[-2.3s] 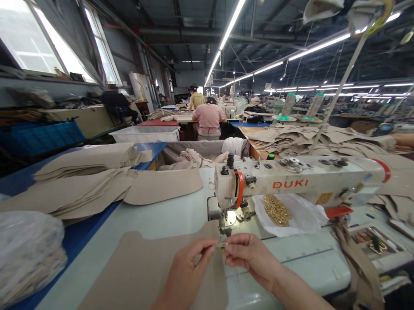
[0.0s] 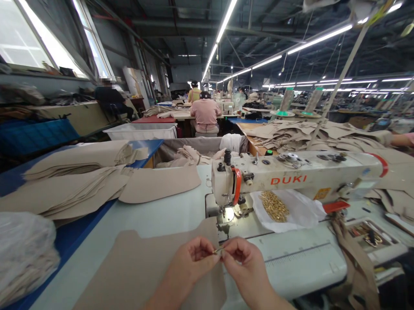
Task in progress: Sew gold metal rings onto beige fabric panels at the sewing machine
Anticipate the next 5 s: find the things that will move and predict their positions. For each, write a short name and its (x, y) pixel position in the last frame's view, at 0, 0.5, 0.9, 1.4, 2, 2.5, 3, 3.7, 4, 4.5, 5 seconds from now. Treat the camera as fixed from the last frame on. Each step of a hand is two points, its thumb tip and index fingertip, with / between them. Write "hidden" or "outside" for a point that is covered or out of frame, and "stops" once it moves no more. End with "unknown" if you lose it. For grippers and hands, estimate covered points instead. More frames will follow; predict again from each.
beige fabric panel: (154, 274) (154, 274) (154, 274) (154, 274) (163, 277) (165, 275) (166, 273) (163, 276) stops
gold metal ring: (219, 249) (220, 251) (222, 248) (213, 233) hidden hidden hidden hidden hidden hidden hidden
small beige fabric tab: (219, 253) (218, 255) (220, 253) (216, 232) (219, 230) (220, 233) hidden hidden hidden hidden hidden
left hand: (219, 258)/(211, 256) (215, 256)/(213, 257) (215, 242)/(214, 244) (211, 237)/(215, 230) (216, 233)/(219, 240) (216, 233)/(219, 239) (217, 232)/(221, 238) (220, 234)/(221, 241) stops
right hand: (223, 255)/(224, 262) (220, 256)/(220, 255) (230, 256)/(227, 264) (220, 235)/(222, 238) (224, 233)/(222, 239) (225, 240)/(222, 240) (233, 264)/(229, 259) (222, 262)/(222, 262) stops

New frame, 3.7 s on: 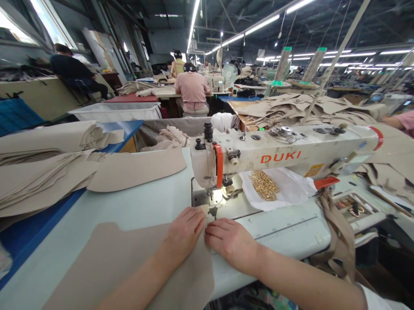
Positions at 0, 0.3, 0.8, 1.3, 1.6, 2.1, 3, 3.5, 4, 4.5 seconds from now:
beige fabric panel: (138, 269) (137, 270) (135, 270) (138, 269) (139, 266) (134, 270) (155, 236) (159, 227) (157, 234) (154, 232)
left hand: (205, 219)/(206, 225) (207, 219)/(207, 224) (208, 220)/(207, 225) (205, 218)/(207, 223) (207, 220)/(207, 224) (205, 219)/(209, 224) (209, 201)/(215, 203) (210, 199)/(214, 200) (207, 202)/(211, 199) (205, 208)/(213, 203)
right hand: (208, 245)/(208, 245) (206, 245)/(207, 245) (208, 246)/(207, 245) (207, 245)/(208, 245) (207, 246)/(207, 246) (208, 236)/(207, 233) (212, 214)/(212, 211) (213, 208)/(213, 210) (212, 216)/(211, 213) (211, 217)/(211, 215)

